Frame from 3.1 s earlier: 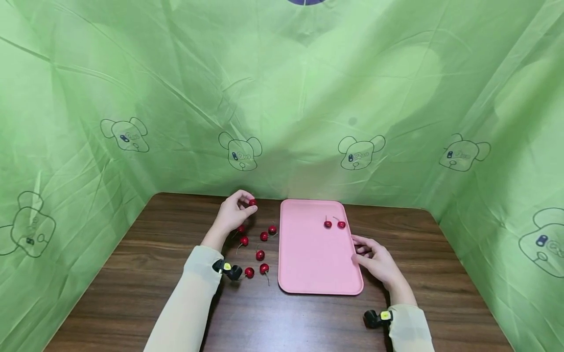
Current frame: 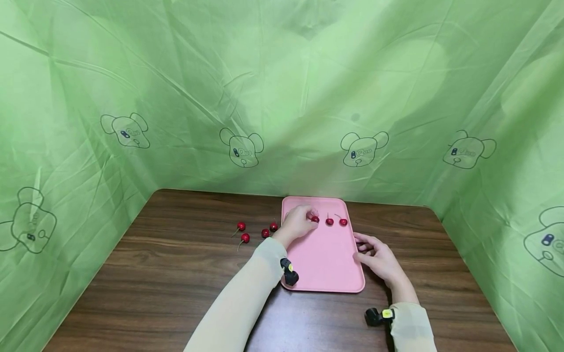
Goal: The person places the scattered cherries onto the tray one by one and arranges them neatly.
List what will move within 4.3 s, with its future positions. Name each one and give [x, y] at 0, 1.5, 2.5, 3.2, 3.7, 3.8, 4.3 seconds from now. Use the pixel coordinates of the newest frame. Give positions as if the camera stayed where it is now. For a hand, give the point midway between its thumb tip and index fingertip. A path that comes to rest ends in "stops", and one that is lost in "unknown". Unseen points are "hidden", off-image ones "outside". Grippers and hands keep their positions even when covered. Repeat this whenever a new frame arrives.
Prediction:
left hand: [316, 221] [312, 210] [253, 207] [234, 216] [236, 228] stops

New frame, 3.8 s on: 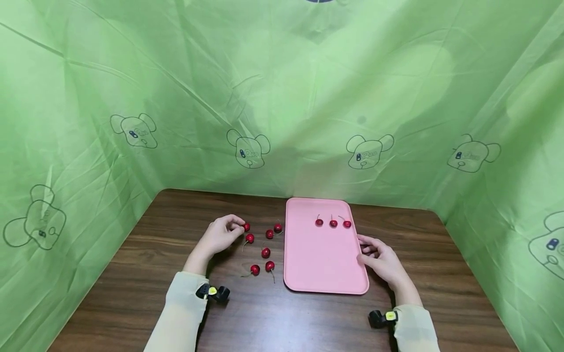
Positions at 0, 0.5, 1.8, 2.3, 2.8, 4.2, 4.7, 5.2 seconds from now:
red cherry: [246, 227] [246, 227] [248, 224] [248, 224] [248, 224] [248, 216] [267, 210] [288, 206]
left hand: [241, 229] [239, 227] [247, 226] [246, 225] [247, 227] [248, 218] [267, 213] [288, 208]

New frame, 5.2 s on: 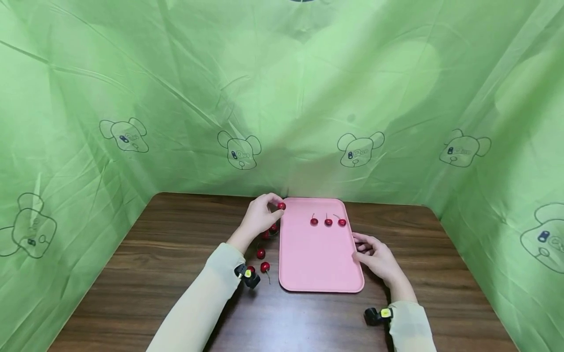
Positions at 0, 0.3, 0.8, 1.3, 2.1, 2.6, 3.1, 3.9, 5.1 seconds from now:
red cherry: [281, 206] [287, 207] [295, 212] [296, 216] stops
left hand: [281, 208] [287, 208] [295, 215] [295, 218] [296, 222] [296, 223] [296, 222] [286, 203] [252, 230]

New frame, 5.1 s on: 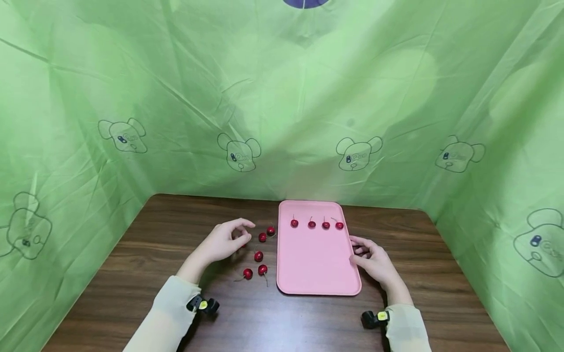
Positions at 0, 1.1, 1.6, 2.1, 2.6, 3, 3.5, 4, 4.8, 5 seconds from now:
left hand: [250, 233] [238, 244] [236, 240] [239, 242] [240, 244] stops

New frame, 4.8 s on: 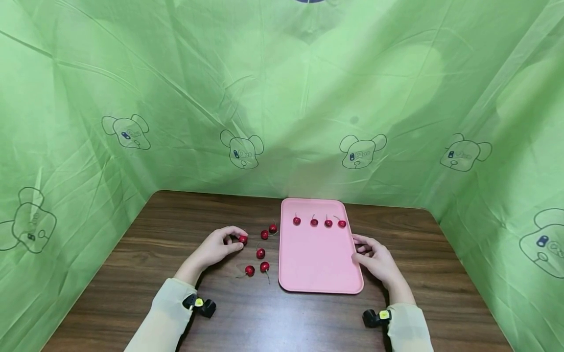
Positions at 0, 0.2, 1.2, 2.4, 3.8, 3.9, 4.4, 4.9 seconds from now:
red cherry: [242, 239] [242, 239] [242, 239] [247, 210] [321, 209] [323, 211] [336, 222] [341, 234]
left hand: [242, 243] [242, 243] [240, 242] [247, 213] [321, 210] [323, 212] [337, 225] [342, 238]

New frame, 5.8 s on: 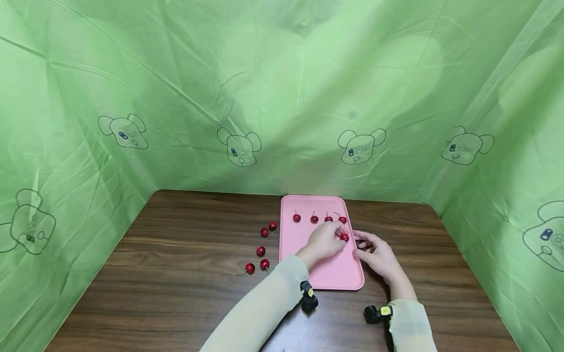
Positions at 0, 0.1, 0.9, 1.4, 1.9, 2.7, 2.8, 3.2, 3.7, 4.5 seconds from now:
left hand: [346, 240] [346, 241] [347, 240] [348, 242] [343, 234] [288, 217] [279, 215] [255, 220] [255, 241] [259, 251]

